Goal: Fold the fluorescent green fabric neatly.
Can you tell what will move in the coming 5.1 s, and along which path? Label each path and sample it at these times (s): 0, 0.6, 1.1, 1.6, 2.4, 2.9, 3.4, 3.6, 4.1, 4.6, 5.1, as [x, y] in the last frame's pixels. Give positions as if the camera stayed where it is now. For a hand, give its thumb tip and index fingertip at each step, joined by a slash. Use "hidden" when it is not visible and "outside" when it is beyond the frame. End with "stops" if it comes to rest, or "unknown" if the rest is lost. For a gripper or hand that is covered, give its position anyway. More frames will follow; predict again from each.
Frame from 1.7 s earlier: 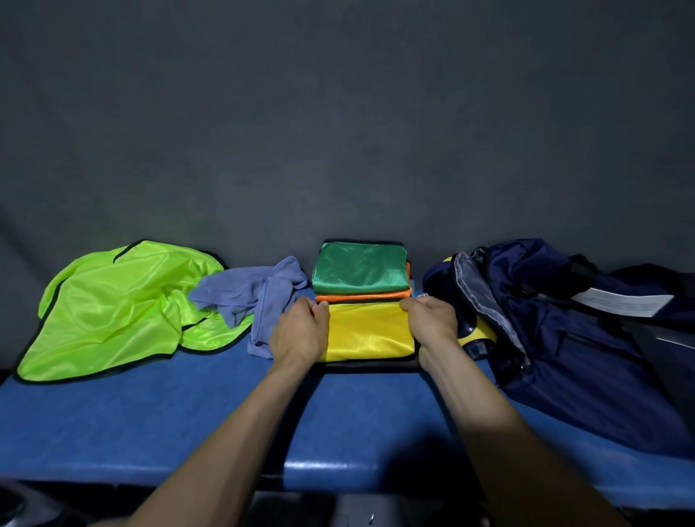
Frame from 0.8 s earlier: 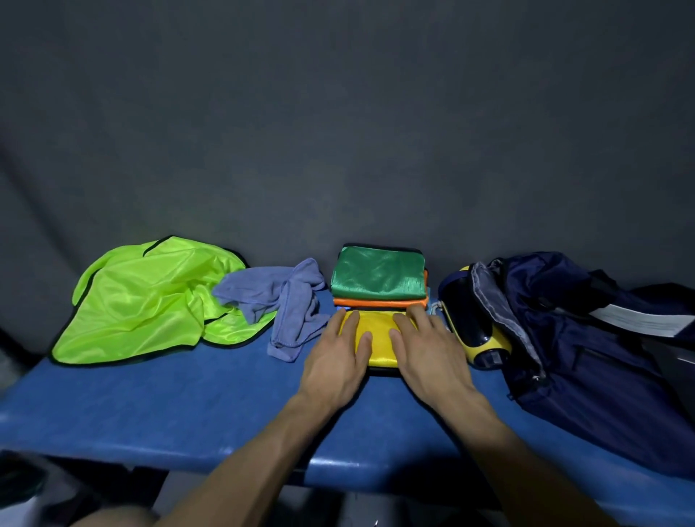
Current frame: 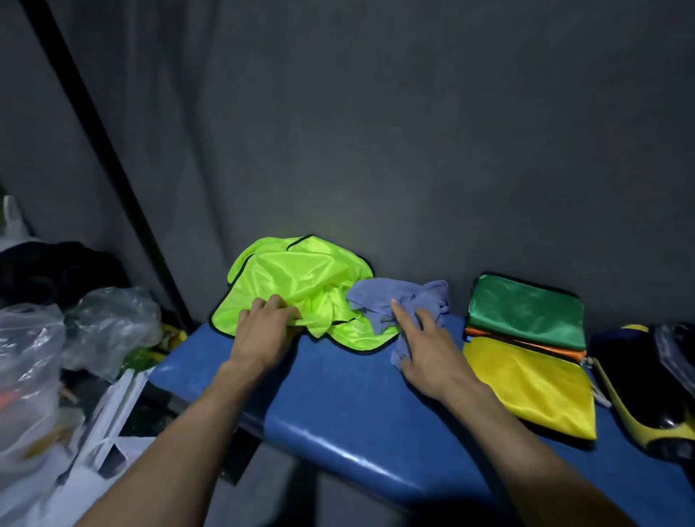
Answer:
fluorescent green fabric bib: [299, 288] [287, 326] [268, 349] [276, 356] [368, 432] [335, 399] [339, 408] [341, 403] [351, 437] [330, 469] [336, 490]
grey-purple cloth: [400, 301] [387, 298] [418, 346] [418, 346] [418, 346] [418, 346] [418, 346] [418, 346] hidden hidden hidden
left hand: [299, 324]/[295, 315] [309, 258]/[309, 276] [222, 225]/[267, 219] [186, 202]/[236, 200] [423, 384]/[409, 327] [336, 274]/[337, 276] [329, 483]/[277, 477] [299, 462]/[282, 476] [327, 304]/[327, 326] [368, 296]/[357, 282] [403, 346]/[395, 317]
right hand: [401, 354]/[395, 298] [379, 315]/[382, 296] [344, 419]/[360, 331] [375, 306]/[357, 308] [394, 218]/[382, 229] [349, 331]/[376, 314] [363, 392]/[387, 371] [381, 393]/[392, 374] [438, 284]/[414, 279] [369, 351]/[381, 313] [411, 325]/[398, 326]

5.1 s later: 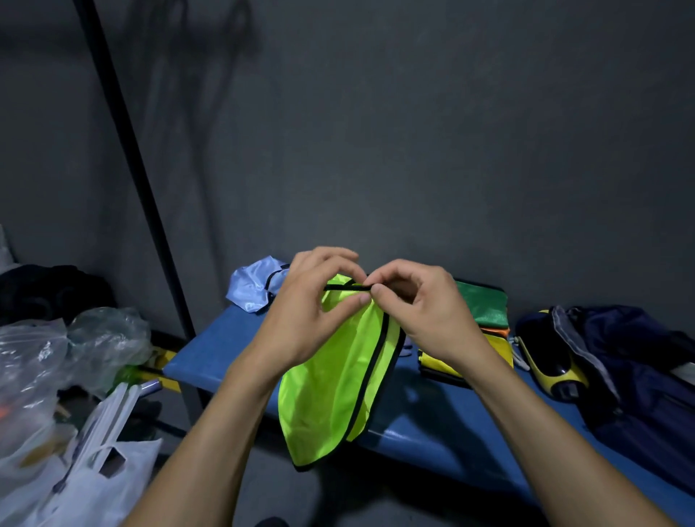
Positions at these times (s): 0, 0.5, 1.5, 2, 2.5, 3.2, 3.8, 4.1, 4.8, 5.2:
fluorescent green fabric bib: [335, 372] [339, 371] [555, 331] [504, 383] [518, 383] [472, 357] [502, 370] [486, 372] [481, 383] [491, 383]
left hand: [370, 296]/[365, 281] [382, 291]/[372, 294] outside outside [325, 68]/[328, 62] [327, 162]/[331, 152] [334, 184]/[346, 188] [337, 194]/[343, 181] [340, 187]/[340, 198] [327, 190]/[328, 203]
right hand: [375, 285]/[367, 287] [379, 306]/[383, 313] outside/[640, 51] outside outside outside outside outside outside outside

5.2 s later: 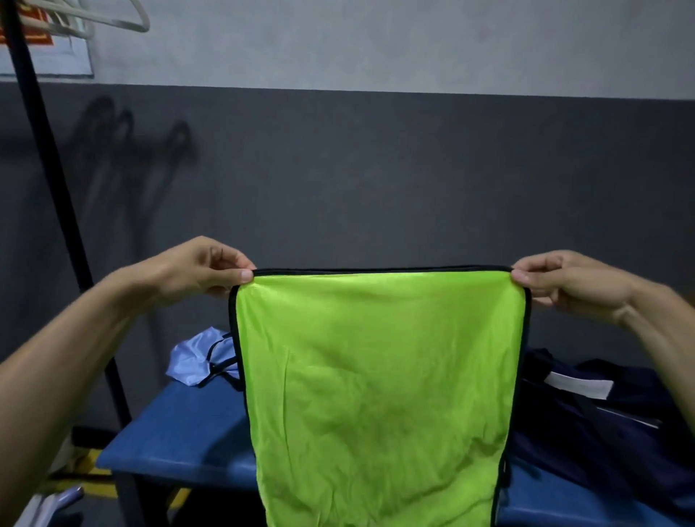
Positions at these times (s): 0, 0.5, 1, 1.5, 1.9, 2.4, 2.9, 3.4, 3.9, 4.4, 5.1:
fluorescent green fabric bib: [380, 404] [363, 461] [354, 472] [375, 471] [410, 467] [381, 483] [382, 473] [410, 471] [397, 469] [383, 470] [370, 450]
left hand: [253, 276]/[254, 285] [357, 328]/[362, 335] [361, 327]/[360, 326] [341, 329]/[355, 323] [404, 366]/[399, 340] [373, 340]/[373, 332] [339, 400]/[338, 403] [351, 389]/[340, 398] [348, 380]/[333, 383] [339, 385]/[322, 369] [352, 333]/[333, 320]
right hand: [509, 280]/[507, 285] [376, 326]/[377, 331] [362, 326]/[371, 333] [401, 343]/[395, 341] [429, 316]/[418, 311] [426, 339]/[412, 335] [426, 328]/[416, 325] [439, 323]/[432, 323] [438, 331]/[433, 329] [432, 333]/[424, 337] [432, 310]/[427, 312]

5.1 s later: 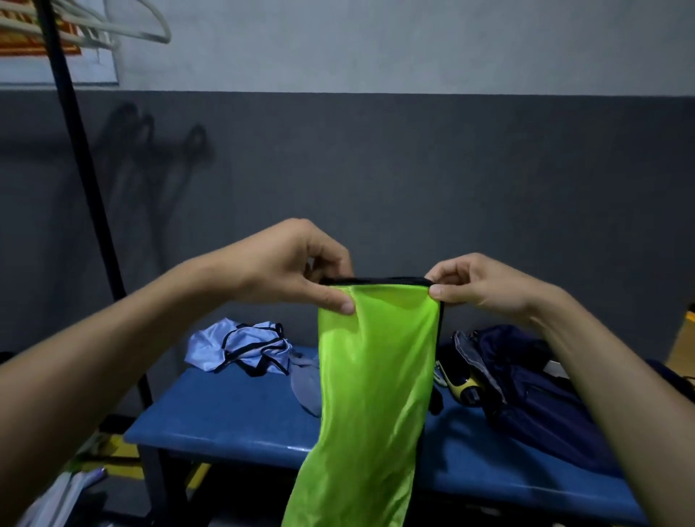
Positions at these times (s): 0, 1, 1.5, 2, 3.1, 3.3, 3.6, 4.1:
fluorescent green fabric bib: [371, 411] [403, 384] [378, 391] [374, 388] [387, 404] [333, 411] [302, 422] [309, 424]
left hand: [355, 306]/[339, 296] [343, 244]/[321, 246] [326, 254]/[323, 248] [351, 225]/[327, 233] [306, 329]/[301, 346] [257, 337]/[257, 352] [205, 361]/[204, 373] [255, 375]/[252, 375]
right hand: [430, 293]/[425, 295] [439, 245]/[430, 251] [425, 253]/[428, 265] [432, 240]/[428, 246] [348, 307]/[344, 307] [301, 323]/[296, 323] [262, 343]/[256, 340] [267, 347]/[260, 336]

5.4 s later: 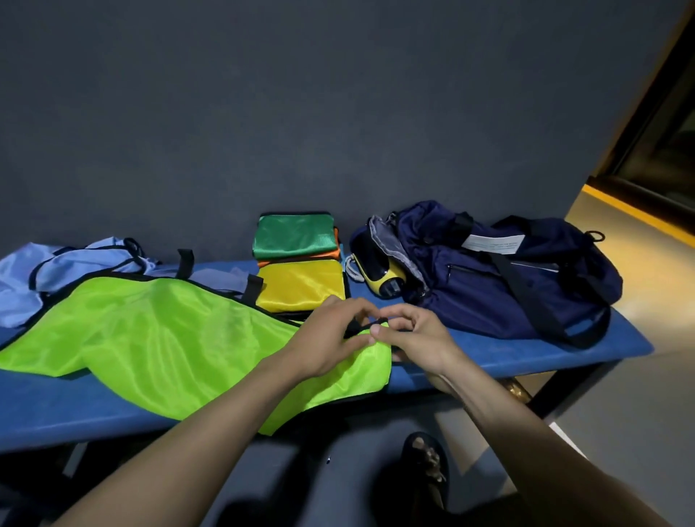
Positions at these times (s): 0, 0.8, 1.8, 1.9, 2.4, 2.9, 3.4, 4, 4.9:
fluorescent green fabric bib: [190, 348] [188, 337] [192, 340] [192, 341] [197, 341] [210, 346] [212, 353] [195, 353] [137, 347]
left hand: [378, 338]/[379, 315] [328, 289]/[330, 300] [333, 291]/[328, 305] [338, 293]/[332, 306] [369, 306]/[371, 306] [329, 331]/[337, 316] [286, 365]/[291, 322] [276, 328]/[273, 290] [15, 246]/[72, 262]
right hand: [369, 330]/[371, 319] [358, 319]/[357, 319] [376, 328]/[368, 323] [377, 330]/[365, 324] [368, 316]/[373, 337] [414, 329]/[418, 336] [421, 326]/[415, 346] [363, 269]/[370, 292] [62, 250]/[68, 260]

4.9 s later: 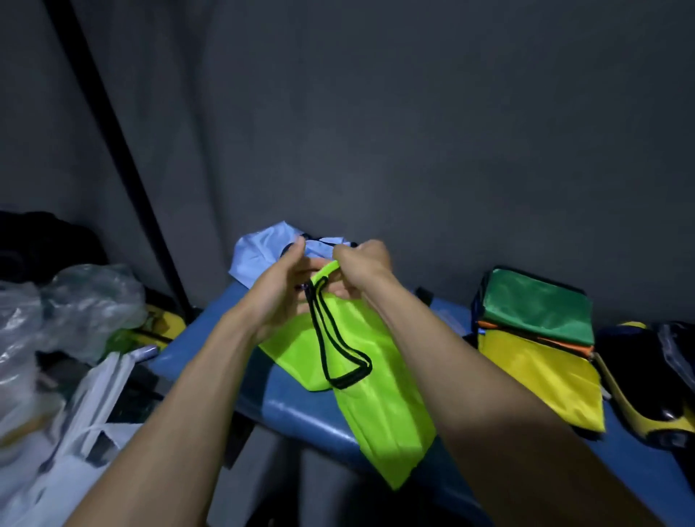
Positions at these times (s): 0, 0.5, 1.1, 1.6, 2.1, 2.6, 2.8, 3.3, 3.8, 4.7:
fluorescent green fabric bib: [364, 375] [363, 371] [362, 361] [364, 362] [365, 373] [350, 388] [356, 391] [363, 388] [374, 382] [364, 404]
grey-purple cloth: [448, 316] [448, 316] [448, 316] [448, 316] [448, 316] [448, 316] [448, 316] [434, 333] [414, 297] [414, 297]
left hand: [308, 241]/[338, 268] [331, 283]/[312, 303] [316, 266]/[318, 273] [312, 276]/[306, 262] [383, 363]/[384, 322] [358, 344]/[352, 336] [428, 309]/[417, 296] [416, 324]/[411, 312] [426, 251]/[424, 239] [349, 334]/[345, 329]
right hand: [333, 253]/[332, 263] [371, 299]/[371, 296] [399, 320]/[411, 316] [425, 325]/[434, 320] [414, 370]/[422, 398] [391, 395]/[394, 396] [404, 393]/[396, 400] [399, 392]/[392, 391] [429, 378]/[420, 374] [452, 375]/[451, 398]

